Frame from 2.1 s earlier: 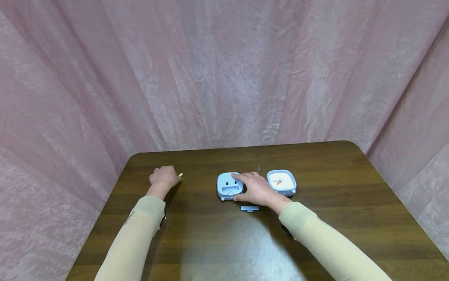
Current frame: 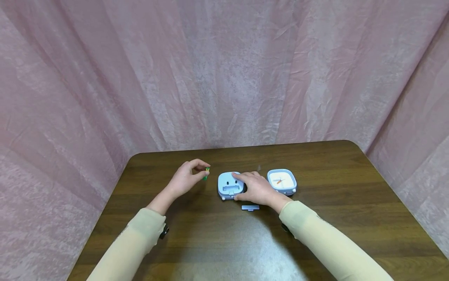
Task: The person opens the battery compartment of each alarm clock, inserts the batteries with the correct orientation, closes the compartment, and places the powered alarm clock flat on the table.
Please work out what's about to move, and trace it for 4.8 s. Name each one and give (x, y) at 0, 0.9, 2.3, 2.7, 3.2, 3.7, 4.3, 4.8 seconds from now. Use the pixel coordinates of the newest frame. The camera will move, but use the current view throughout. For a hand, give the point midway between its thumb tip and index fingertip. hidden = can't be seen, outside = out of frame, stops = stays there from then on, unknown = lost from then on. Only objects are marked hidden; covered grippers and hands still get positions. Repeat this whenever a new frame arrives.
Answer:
green and yellow battery: (207, 173) (224, 181) (234, 186) (234, 186) (234, 187) hidden hidden hidden
left hand: (208, 170) (225, 178) (235, 186) stops

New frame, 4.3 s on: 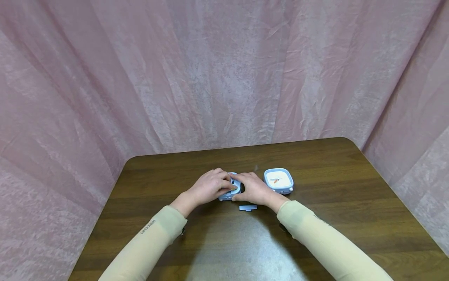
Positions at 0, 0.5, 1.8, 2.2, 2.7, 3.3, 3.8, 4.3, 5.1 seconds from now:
left hand: (231, 190) (231, 190) (223, 183) (220, 182) (221, 184) stops

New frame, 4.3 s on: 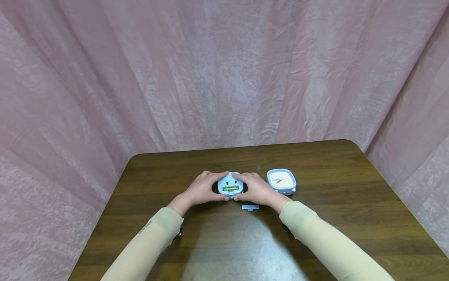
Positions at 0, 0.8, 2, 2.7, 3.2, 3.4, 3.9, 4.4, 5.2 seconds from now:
right hand: (231, 185) (231, 185) (231, 183) (240, 189) (249, 204) stops

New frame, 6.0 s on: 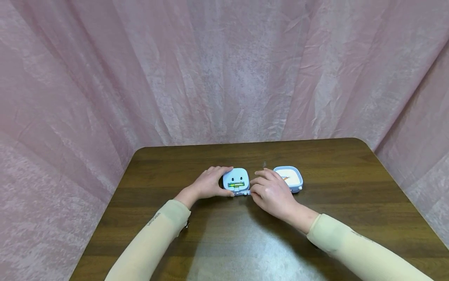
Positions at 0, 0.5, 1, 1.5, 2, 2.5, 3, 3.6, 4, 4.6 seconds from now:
light blue battery cover: (246, 192) (237, 184) (233, 185) (233, 185) (232, 185) (232, 184) (233, 185) stops
right hand: (250, 191) (241, 184) (238, 185) (237, 185) (236, 185) (236, 185) (236, 186) (235, 185) (235, 184) (238, 179)

